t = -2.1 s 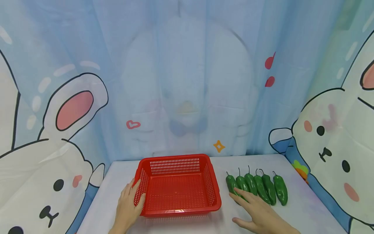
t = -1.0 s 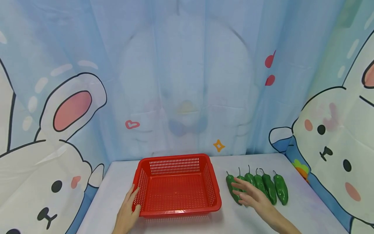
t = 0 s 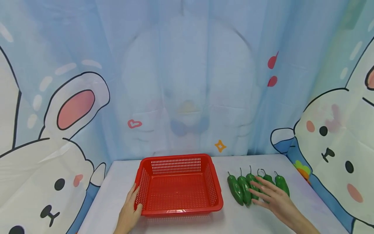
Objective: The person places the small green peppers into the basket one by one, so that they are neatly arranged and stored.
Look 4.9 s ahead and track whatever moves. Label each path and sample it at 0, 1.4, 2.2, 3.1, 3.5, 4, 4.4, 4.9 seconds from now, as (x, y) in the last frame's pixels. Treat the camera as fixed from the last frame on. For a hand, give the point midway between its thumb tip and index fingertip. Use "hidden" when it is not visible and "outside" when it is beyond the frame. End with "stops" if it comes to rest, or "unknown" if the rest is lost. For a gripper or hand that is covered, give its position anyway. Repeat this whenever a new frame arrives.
right hand: (267, 180) (291, 173) (295, 174) (290, 181) (291, 184) (289, 186) (291, 186) (296, 187)

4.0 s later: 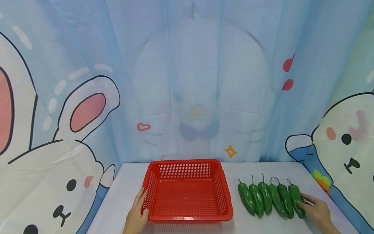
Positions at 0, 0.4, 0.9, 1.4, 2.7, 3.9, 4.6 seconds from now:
small green pepper: (297, 200) (298, 200) (303, 200) (300, 194) (274, 191) (237, 183) (215, 184)
right hand: (307, 198) (309, 198) (315, 198) (312, 192) (284, 183) (250, 177) (231, 178)

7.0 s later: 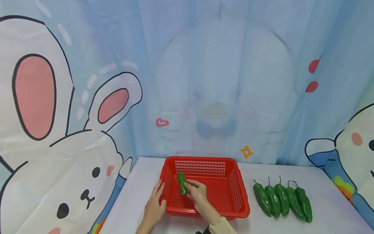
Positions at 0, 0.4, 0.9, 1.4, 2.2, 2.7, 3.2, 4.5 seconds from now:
small green pepper: (182, 183) (180, 185) (178, 185) (176, 185) (174, 188) (173, 191) stops
right hand: (196, 180) (194, 181) (190, 181) (189, 181) (189, 184) (189, 183) (187, 184) (193, 177)

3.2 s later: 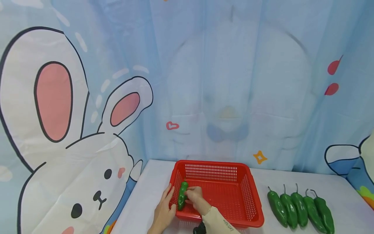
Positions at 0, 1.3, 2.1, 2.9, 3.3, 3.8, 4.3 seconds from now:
right hand: (197, 189) (203, 182) (208, 179) (219, 180) (226, 178) (238, 178) (248, 179)

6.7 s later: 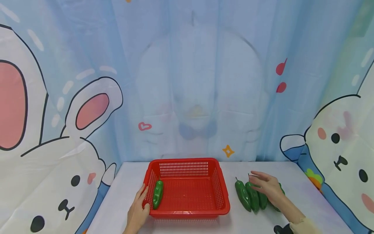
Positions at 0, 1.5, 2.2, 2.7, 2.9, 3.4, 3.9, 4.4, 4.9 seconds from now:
small green pepper: (281, 189) (281, 189) (279, 196) (279, 195) (279, 195) (282, 195) (282, 194) (277, 191) (263, 189)
right hand: (259, 172) (287, 180) (286, 188) (286, 188) (286, 187) (291, 186) (293, 184) (289, 180) (277, 177)

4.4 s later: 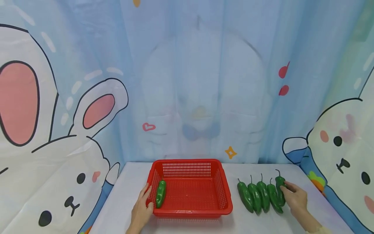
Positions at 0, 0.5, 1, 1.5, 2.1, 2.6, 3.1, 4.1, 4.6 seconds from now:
small green pepper: (280, 190) (267, 187) (257, 185) (243, 180) (233, 178) (227, 178) (219, 178) (198, 183) (188, 186)
right hand: (292, 182) (279, 179) (269, 176) (255, 171) (245, 169) (239, 170) (230, 169) (210, 174) (202, 177)

